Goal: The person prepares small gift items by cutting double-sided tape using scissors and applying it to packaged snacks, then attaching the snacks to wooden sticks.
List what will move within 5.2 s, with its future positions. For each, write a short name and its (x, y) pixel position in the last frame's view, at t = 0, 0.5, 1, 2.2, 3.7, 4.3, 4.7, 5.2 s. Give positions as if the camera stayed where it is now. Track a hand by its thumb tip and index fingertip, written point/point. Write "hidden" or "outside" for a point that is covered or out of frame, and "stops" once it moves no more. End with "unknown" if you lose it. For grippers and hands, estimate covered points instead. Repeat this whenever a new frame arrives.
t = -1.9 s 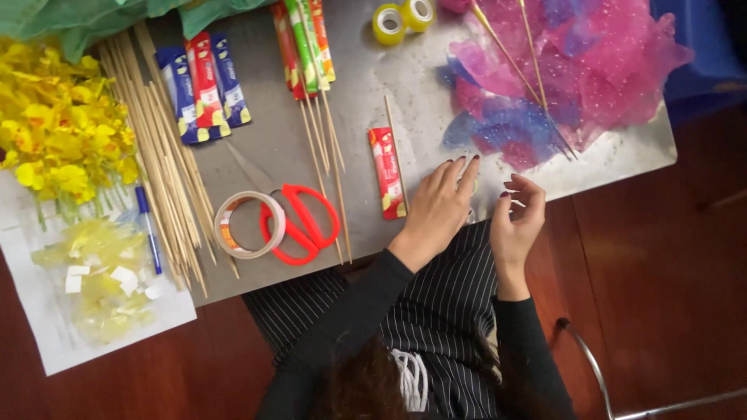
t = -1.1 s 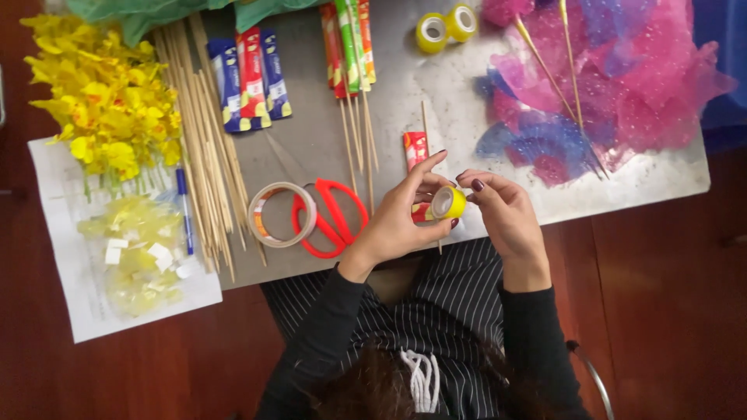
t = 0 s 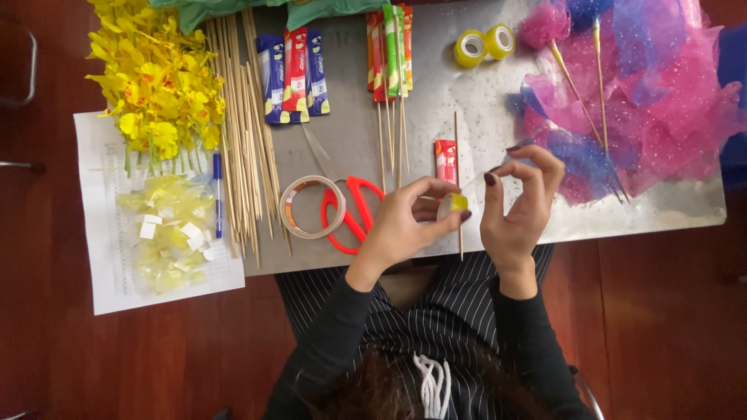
small yellow tape roll: (453, 208) (438, 230) (378, 246) (325, 246) (422, 235) (426, 241) (421, 243) (429, 235)
red-handled scissors: (340, 189) (340, 189) (340, 189) (379, 174) (516, 229) (516, 225) (513, 226) (480, 188)
left hand: (468, 219)/(459, 188) (451, 231)/(454, 177) (387, 246)/(382, 190) (330, 243)/(308, 202) (434, 230)/(445, 183) (439, 237)/(453, 192) (436, 239)/(443, 171) (448, 244)/(431, 139)
right hand: (493, 168)/(495, 174) (460, 164)/(466, 168) (388, 174)/(387, 178) (374, 221)/(375, 172) (518, 253)/(503, 221) (520, 239)/(502, 216) (520, 247)/(506, 216) (458, 211)/(470, 176)

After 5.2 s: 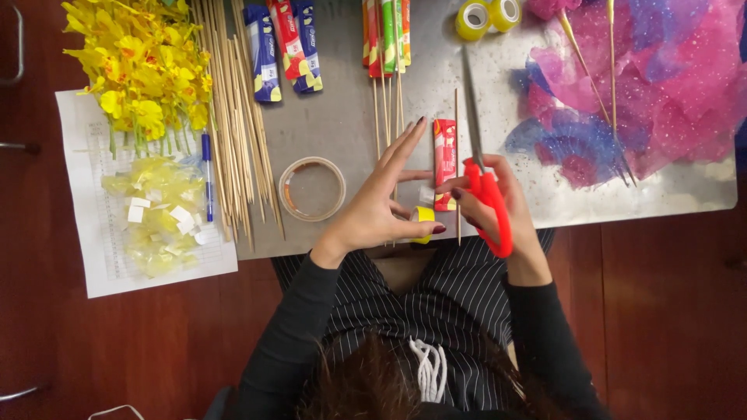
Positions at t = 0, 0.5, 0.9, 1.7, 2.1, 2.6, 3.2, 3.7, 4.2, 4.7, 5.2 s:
small yellow tape roll: (423, 224) (424, 217) (426, 221) (442, 237) (434, 233) (413, 228) (417, 239) (411, 239) (423, 222) (433, 210) (439, 224)
red-handled scissors: (480, 173) (480, 156) (503, 158) (486, 139) (531, 163) (523, 231) (516, 228) (515, 226) (477, 186) (479, 169) (493, 167)
left hand: (442, 233)/(426, 122) (433, 224)/(410, 132) (446, 212)/(434, 169) (462, 222)/(469, 182) (451, 216)/(464, 175) (431, 213)/(450, 176) (439, 227)/(463, 191) (432, 226)/(453, 162) (446, 231)/(434, 127) (442, 234)/(428, 130) (460, 219)/(454, 180)
right hand: (455, 198)/(468, 161) (444, 189)/(477, 142) (458, 176)/(506, 127) (449, 165)/(485, 116) (506, 196)/(532, 134) (525, 244)/(511, 227) (518, 239)/(503, 228) (528, 273)/(509, 216) (444, 215)/(465, 175) (451, 200)/(479, 156) (470, 175)/(501, 140)

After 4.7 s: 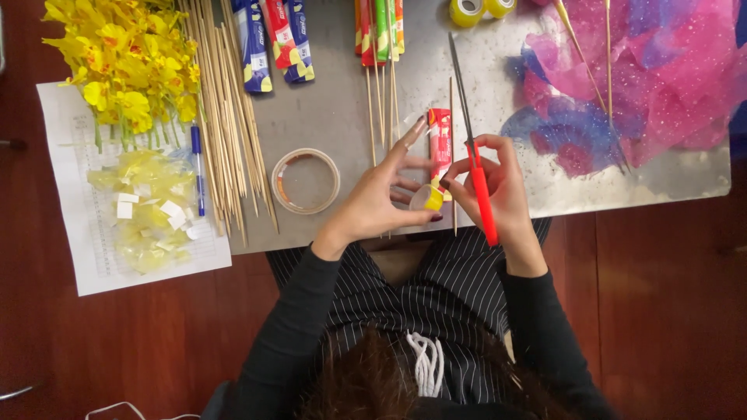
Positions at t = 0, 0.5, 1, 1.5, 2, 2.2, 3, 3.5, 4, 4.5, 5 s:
small yellow tape roll: (427, 199) (434, 214) (434, 227) (424, 229) (401, 230) (403, 237) (408, 221) (416, 214) (424, 196) (423, 219) (425, 216)
red-handled scissors: (474, 157) (488, 155) (447, 157) (507, 168) (505, 225) (497, 225) (508, 223) (459, 171) (495, 158) (482, 148) (524, 143)
left hand: (437, 224)/(421, 118) (455, 208)/(449, 168) (453, 212)/(459, 185) (443, 211)/(465, 174) (423, 213)/(454, 178) (424, 221)/(458, 194) (426, 218)/(435, 123) (435, 223)/(432, 113) (432, 200)/(408, 131) (441, 211)/(434, 116) (440, 215)/(422, 107)
right hand: (446, 189)/(474, 144) (465, 164)/(496, 127) (467, 172)/(456, 124) (488, 204)/(507, 143) (509, 259)/(501, 225) (501, 259)/(493, 226) (519, 270)/(498, 218) (432, 206)/(456, 158) (456, 177)/(496, 137) (447, 171)/(483, 126) (507, 179)/(520, 129)

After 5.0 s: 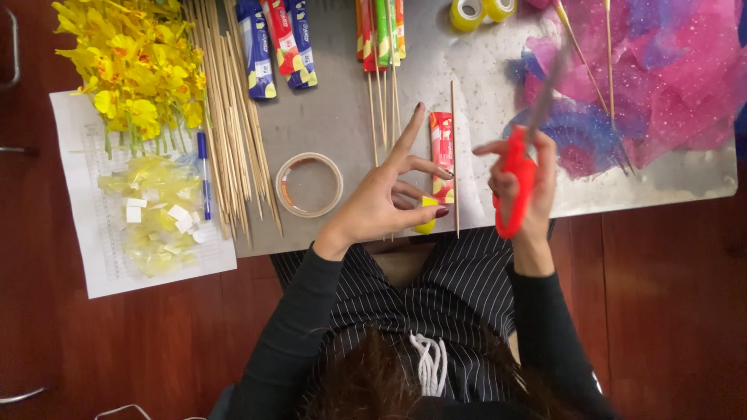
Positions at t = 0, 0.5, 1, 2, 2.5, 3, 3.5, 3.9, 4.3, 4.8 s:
red-handled scissors: (524, 142) (512, 231) (512, 228) (522, 187) (468, 166) (507, 165) (485, 139) (484, 127) (503, 175) (510, 229)
left hand: (441, 215)/(421, 108) (431, 202)/(399, 99) (437, 211)/(411, 105) (441, 210)/(402, 99) (440, 216)/(415, 105) (439, 203)/(396, 116) (451, 213)/(445, 117) (457, 215)/(448, 104) (438, 207)/(419, 109) (433, 211)/(425, 114)
right hand: (507, 178)/(520, 129) (510, 268)/(503, 224) (514, 253)/(501, 221) (503, 210)/(504, 180) (439, 190)/(454, 159) (465, 174)/(505, 134) (450, 167)/(477, 117) (453, 154)/(479, 110) (489, 223)/(496, 162) (509, 262)/(502, 224)

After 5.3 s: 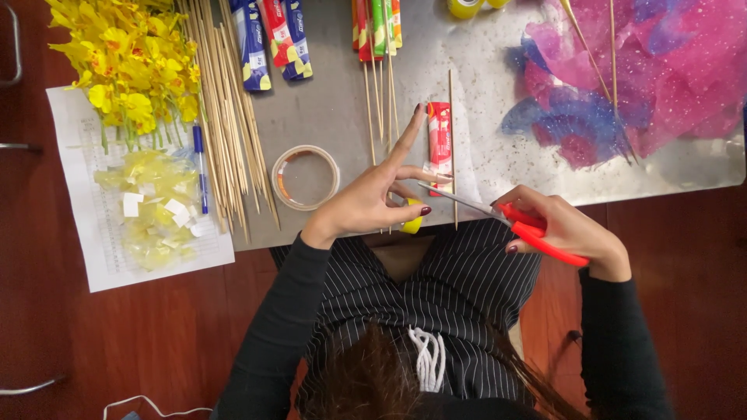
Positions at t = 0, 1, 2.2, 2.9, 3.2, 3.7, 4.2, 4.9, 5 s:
small yellow tape roll: (411, 217) (412, 203) (423, 200) (425, 222) (417, 222) (400, 228) (402, 231) (406, 227) (410, 214)
red-handled scissors: (504, 217) (453, 166) (477, 152) (450, 135) (489, 169) (495, 216) (493, 215) (500, 213) (517, 210)
left hand: (429, 209)/(423, 110) (426, 205)/(401, 99) (427, 196)/(400, 107) (432, 207)/(414, 109) (415, 210)/(402, 117) (409, 212)/(409, 116) (413, 217)/(418, 123) (420, 215)/(430, 118) (422, 200)/(423, 104)
right hand: (504, 251)/(498, 215) (425, 190)/(446, 155) (457, 154)/(489, 125) (440, 150)/(462, 111) (470, 203)/(487, 139) (501, 245)/(489, 220) (499, 242)/(490, 220) (504, 244)/(499, 217) (517, 234)/(513, 208)

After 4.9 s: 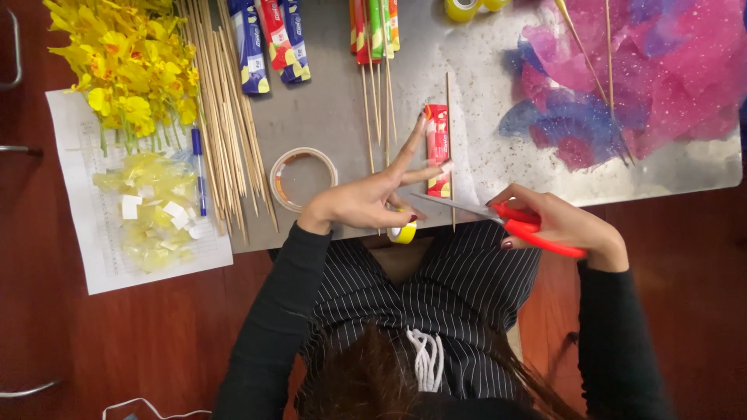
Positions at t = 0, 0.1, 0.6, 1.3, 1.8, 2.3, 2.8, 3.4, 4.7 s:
small yellow tape roll: (403, 229) (407, 215) (497, 174) (499, 168) stops
red-handled scissors: (496, 215) (513, 211) (530, 173) (546, 163) stops
wooden stick: (451, 152) (451, 152) (451, 152) (451, 152) (451, 152) (450, 148) (457, 172) (447, 202) (444, 202)
left hand: (416, 216)/(426, 121) (418, 201)/(418, 107) (507, 180)/(546, 94) (509, 169)/(543, 100) (431, 171)/(429, 120) (431, 181)/(425, 132) (438, 181)/(421, 128) (435, 169)/(422, 112) (435, 147)/(443, 84)
right hand: (500, 245)/(495, 218) (513, 235)/(509, 210) (523, 203)/(551, 164) (536, 192)/(575, 154) (459, 175)/(464, 164) (452, 167)/(455, 161) (461, 187)/(468, 173) (450, 204)/(448, 166) (445, 205)/(440, 170)

